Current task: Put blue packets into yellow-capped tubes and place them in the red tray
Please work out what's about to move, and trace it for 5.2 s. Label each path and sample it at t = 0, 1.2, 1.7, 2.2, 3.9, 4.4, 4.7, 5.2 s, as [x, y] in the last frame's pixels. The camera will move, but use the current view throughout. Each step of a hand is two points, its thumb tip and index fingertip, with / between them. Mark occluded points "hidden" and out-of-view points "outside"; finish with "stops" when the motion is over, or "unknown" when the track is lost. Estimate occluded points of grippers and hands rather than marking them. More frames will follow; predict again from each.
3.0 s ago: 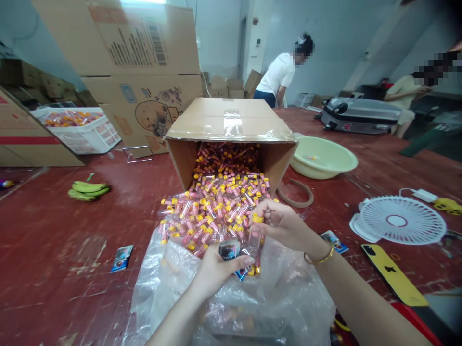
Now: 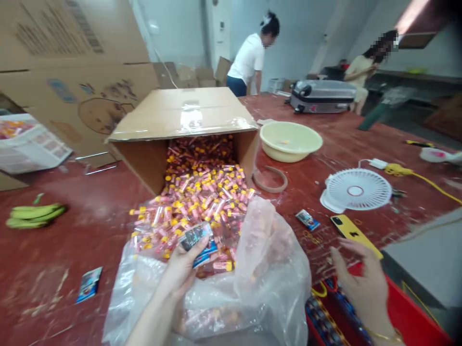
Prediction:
stack of blue packets: [198, 241] [192, 253] [191, 250] [198, 250] hidden hidden hidden [200, 259]
yellow-capped tube: hidden [207, 226] [206, 248] [220, 250] hidden hidden hidden hidden
yellow-capped tube: hidden hidden hidden hidden hidden [212, 228] [226, 218] [229, 232]
left hand: [212, 238]/[210, 233] [214, 253]/[210, 254] [208, 241]/[215, 239] [218, 247]/[221, 245] unknown

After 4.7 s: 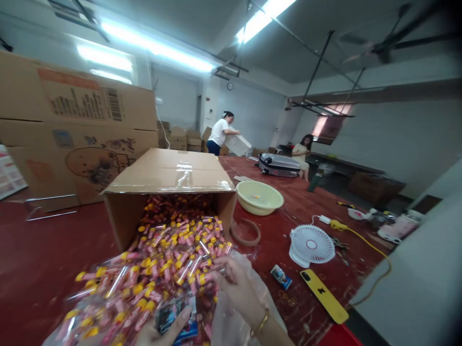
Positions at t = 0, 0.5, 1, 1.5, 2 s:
stack of blue packets: hidden [181, 330] [182, 330] [185, 327] [187, 315]
yellow-capped tube: [210, 275] [215, 288] [220, 287] [208, 301] [209, 319]
right hand: [213, 273]/[217, 265] [224, 283]/[228, 269] [217, 290]/[218, 291] [206, 296]/[214, 280] outside/[208, 295]

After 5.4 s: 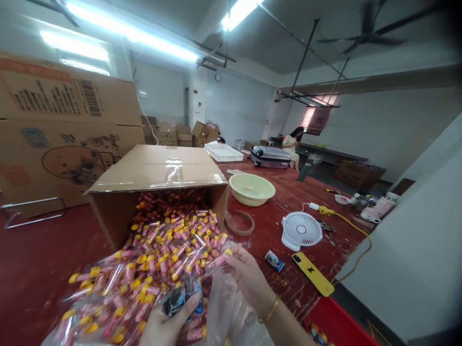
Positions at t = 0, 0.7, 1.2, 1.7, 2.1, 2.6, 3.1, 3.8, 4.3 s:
stack of blue packets: [180, 298] [186, 314] [186, 312] [188, 302] [193, 312] [192, 290] [185, 297] [183, 306] [181, 304]
yellow-capped tube: [219, 260] [208, 275] [204, 299] [210, 305] [228, 300] outside hidden hidden hidden
yellow-capped tube: hidden hidden hidden hidden hidden hidden hidden [208, 259] [201, 269]
left hand: [200, 290]/[197, 297] [205, 310]/[198, 317] [204, 295]/[211, 297] [206, 296]/[210, 295] [206, 293]/[210, 291] [207, 291]/[207, 280] [199, 290]/[195, 291] [196, 297]/[198, 298] [202, 302]/[196, 304]
right hand: [225, 253]/[227, 258] [216, 280]/[216, 272] [208, 309]/[211, 284] [201, 330]/[211, 284] [221, 323]/[234, 280] outside unknown

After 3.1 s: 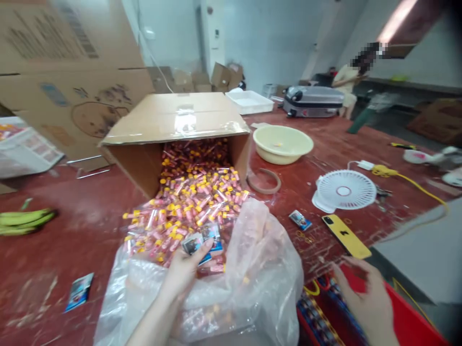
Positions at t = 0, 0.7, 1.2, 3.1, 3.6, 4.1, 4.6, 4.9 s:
stack of blue packets: [201, 243] [200, 250] [199, 249] [208, 252] [209, 239] [199, 247] [181, 257] [179, 260]
yellow-capped tube: hidden [223, 214] [213, 224] [318, 231] [388, 338] hidden hidden hidden
left hand: [214, 241]/[212, 239] [211, 246]/[215, 245] [217, 250]/[213, 250] [220, 244]/[224, 235] [228, 238]/[221, 239] [211, 244]/[213, 245] [192, 248]/[199, 247] [198, 254]/[200, 256]

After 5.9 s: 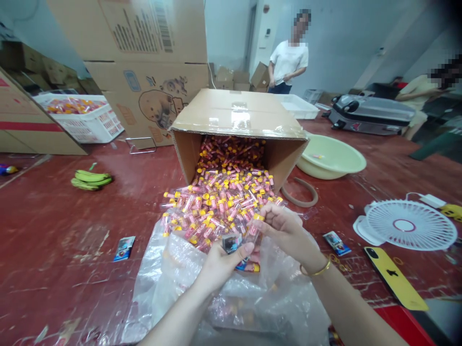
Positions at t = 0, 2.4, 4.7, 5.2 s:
stack of blue packets: [232, 246] [232, 240] [238, 234] [228, 244]
yellow-capped tube: hidden hidden [270, 230] [279, 233]
left hand: [255, 245]/[255, 246] [250, 240]/[244, 237] [252, 227]/[248, 235] [247, 236]/[247, 246]
right hand: [256, 223]/[262, 223] [299, 244]/[298, 240] [257, 234]/[267, 228] [262, 238]/[278, 235]

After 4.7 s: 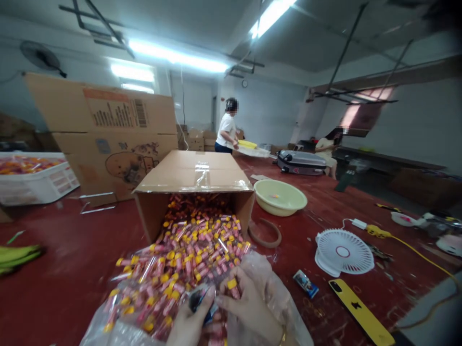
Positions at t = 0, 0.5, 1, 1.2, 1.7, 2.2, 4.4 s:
stack of blue packets: [202, 302] [190, 319] [199, 329] [201, 328] [203, 327] [207, 310] [175, 316]
yellow-capped tube: [232, 289] [240, 290] [234, 286] [230, 283] [224, 299] [223, 312] hidden
left hand: [215, 289]/[215, 301] [209, 303]/[212, 318] [225, 331]/[221, 339] [226, 336]/[217, 343] [225, 324]/[226, 332] [224, 294]/[232, 307] [198, 310]/[194, 317]
right hand: [218, 297]/[231, 287] [224, 302]/[240, 293] unknown

